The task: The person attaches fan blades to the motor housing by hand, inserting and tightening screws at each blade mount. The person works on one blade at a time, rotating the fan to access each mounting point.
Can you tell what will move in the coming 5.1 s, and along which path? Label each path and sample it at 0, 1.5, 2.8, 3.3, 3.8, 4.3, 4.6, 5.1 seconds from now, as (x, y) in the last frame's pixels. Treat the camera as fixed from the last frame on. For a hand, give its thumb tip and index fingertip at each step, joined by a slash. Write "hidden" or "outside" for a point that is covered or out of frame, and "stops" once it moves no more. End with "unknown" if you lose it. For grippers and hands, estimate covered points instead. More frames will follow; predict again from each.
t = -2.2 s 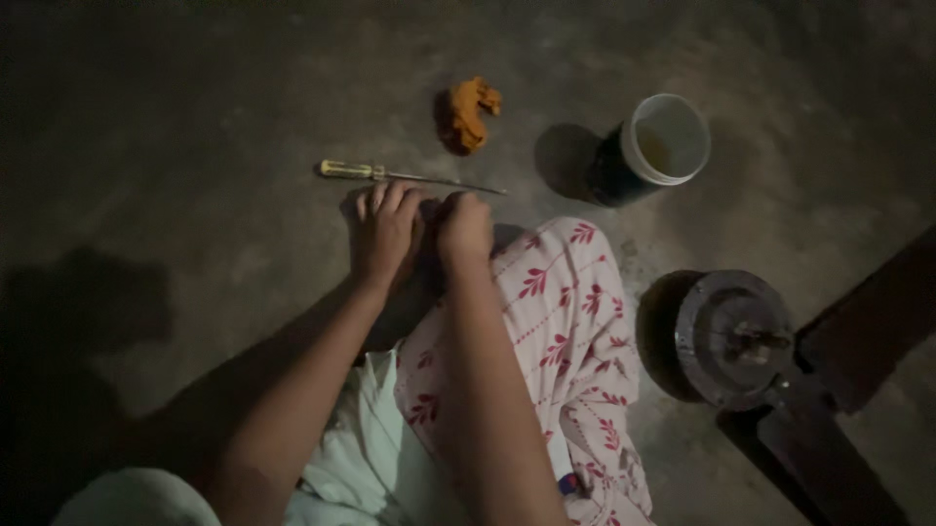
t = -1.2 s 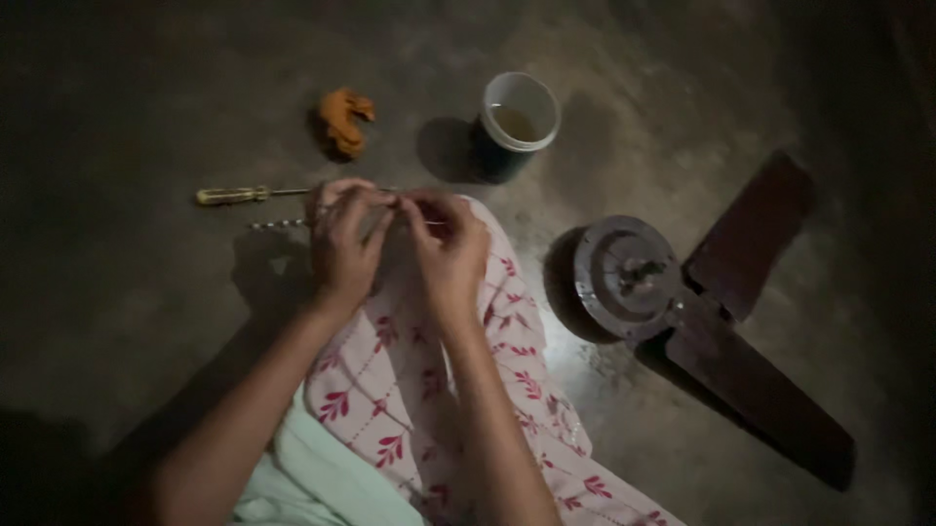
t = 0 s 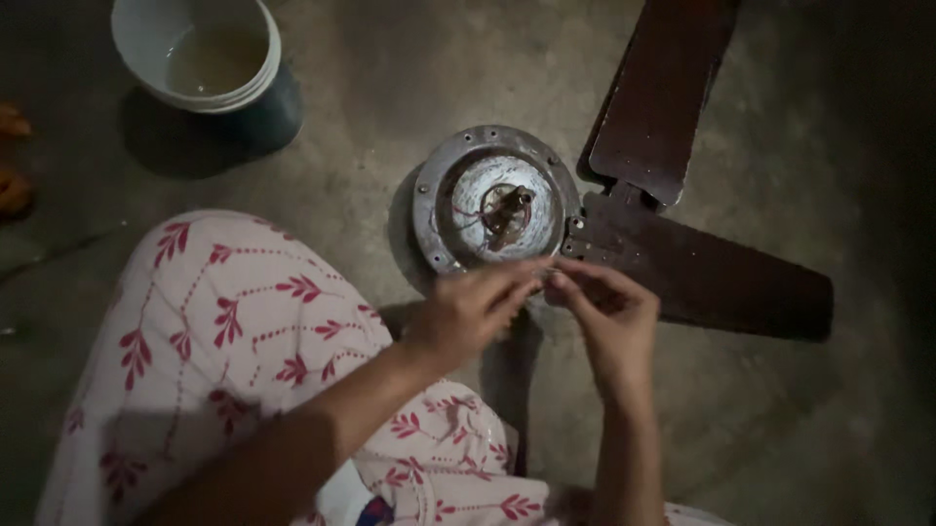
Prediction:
small metal screw: (550, 272) (582, 199) (574, 202) stops
left hand: (529, 289)/(538, 260) (557, 282)/(566, 248) (555, 288)/(565, 255) (554, 287)/(564, 252) (552, 290)/(564, 256) (555, 285)/(565, 248) stops
right hand: (560, 283)/(561, 263) (593, 204)/(597, 190) (591, 209)/(591, 194) (583, 214)/(583, 199) (577, 204)/(586, 200) (583, 203)/(589, 197) (578, 202)/(585, 194) (581, 203)/(583, 191)

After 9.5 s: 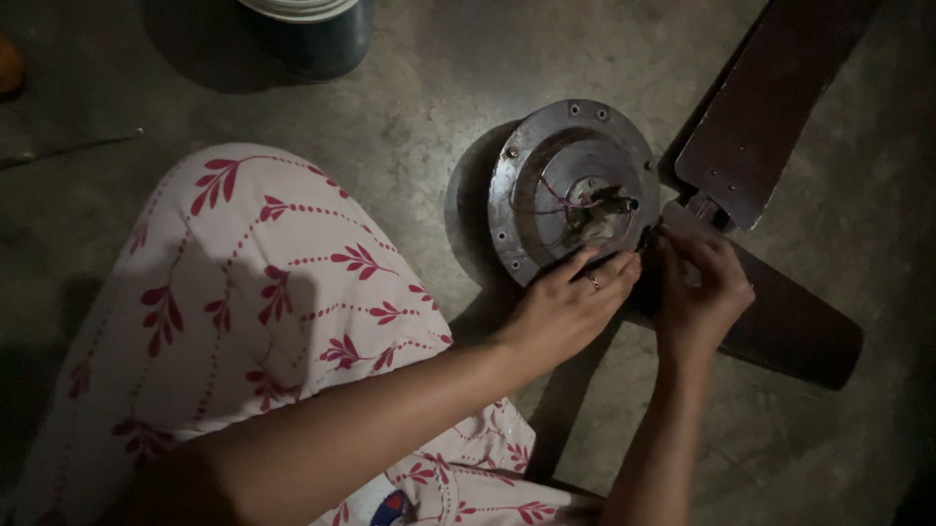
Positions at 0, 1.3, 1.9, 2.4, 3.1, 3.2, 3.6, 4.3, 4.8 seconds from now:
small metal screw: (655, 228) (657, 233) (650, 231) (646, 240) (653, 253) stops
left hand: (600, 308)/(632, 266) (598, 312)/(625, 277) (595, 314)/(626, 275) (596, 306)/(628, 273) (590, 314)/(627, 278) (589, 309)/(628, 280) (582, 311)/(633, 281) (583, 306)/(635, 274) (580, 304)/(637, 269)
right hand: (665, 240)/(672, 227) (672, 231)/(678, 237) (660, 236)/(668, 229) (658, 246)/(665, 233) (683, 257)/(691, 260) (671, 252)/(679, 250) (669, 255)/(674, 252) (659, 261)/(667, 255) (665, 256)/(672, 249)

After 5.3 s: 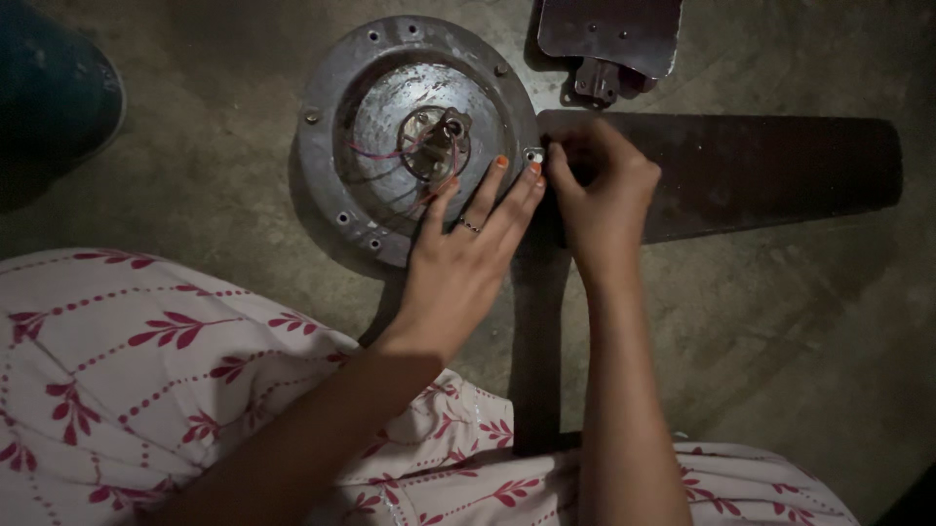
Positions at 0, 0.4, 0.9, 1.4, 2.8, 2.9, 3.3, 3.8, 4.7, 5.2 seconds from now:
small metal screw: (538, 156) (535, 160) (536, 161) (535, 158) (535, 163) (535, 164) (534, 165) (531, 162) (526, 159) (517, 161)
right hand: (558, 146)/(564, 144) (555, 143)/(561, 136) (557, 144)/(560, 142) (552, 139)/(555, 132) (552, 145)/(558, 142) (551, 148)/(557, 143) (553, 146)/(552, 139) (550, 158)/(548, 143) (540, 157)/(539, 143) (532, 161)/(528, 143)

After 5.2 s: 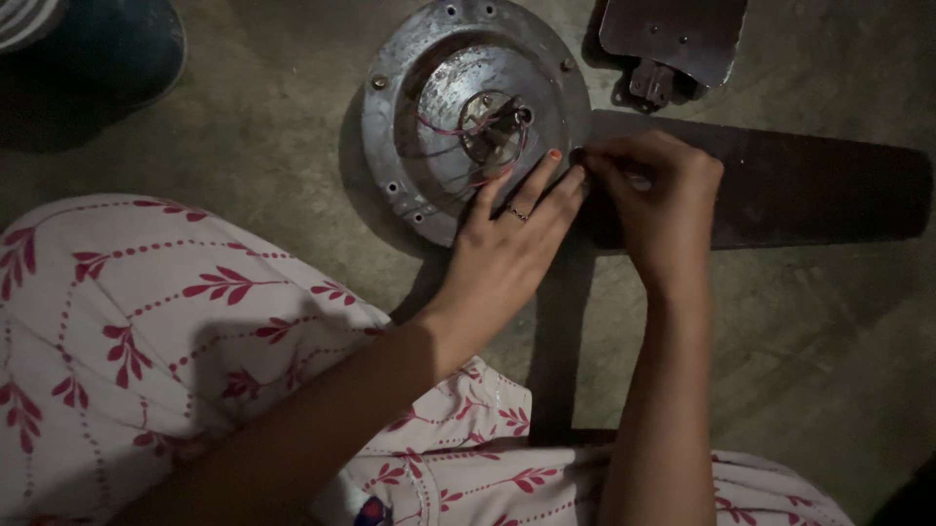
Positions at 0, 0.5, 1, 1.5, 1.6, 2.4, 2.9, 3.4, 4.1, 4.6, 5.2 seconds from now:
small metal screw: (581, 155) (569, 152) (574, 153) (571, 157) (571, 155) (572, 151) (575, 144) (569, 140) (571, 155) stops
left hand: (542, 244)/(573, 186) (545, 239)/(559, 200) (543, 240)/(559, 201) (545, 239)/(553, 208) (543, 240)/(553, 207) (546, 242)/(552, 215) (546, 242)/(549, 217) (543, 243)/(556, 204) (544, 238)/(566, 195) stops
right hand: (596, 157)/(595, 138) (577, 154)/(586, 139) (584, 149)/(593, 135) (577, 157)/(589, 138) (580, 155)/(586, 136) (583, 154)/(588, 143) (578, 140)/(599, 159) (571, 134)/(587, 155) (581, 152)/(591, 143) (578, 150)/(596, 152) (573, 151)/(594, 154)

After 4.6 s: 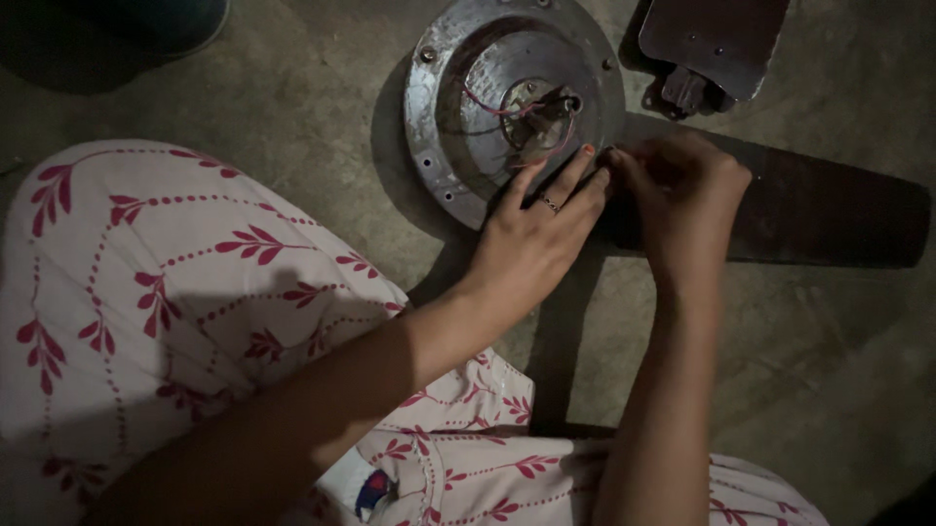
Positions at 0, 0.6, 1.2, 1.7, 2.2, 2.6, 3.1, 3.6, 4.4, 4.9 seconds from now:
right hand: (618, 150)/(635, 154) (611, 150)/(631, 156) (612, 154)/(630, 145) (617, 151)/(623, 138) (609, 155)/(620, 149) (613, 144)/(632, 162) (612, 149)/(637, 159) (614, 149)/(627, 153) (616, 152)/(620, 140) (617, 149)/(624, 137)

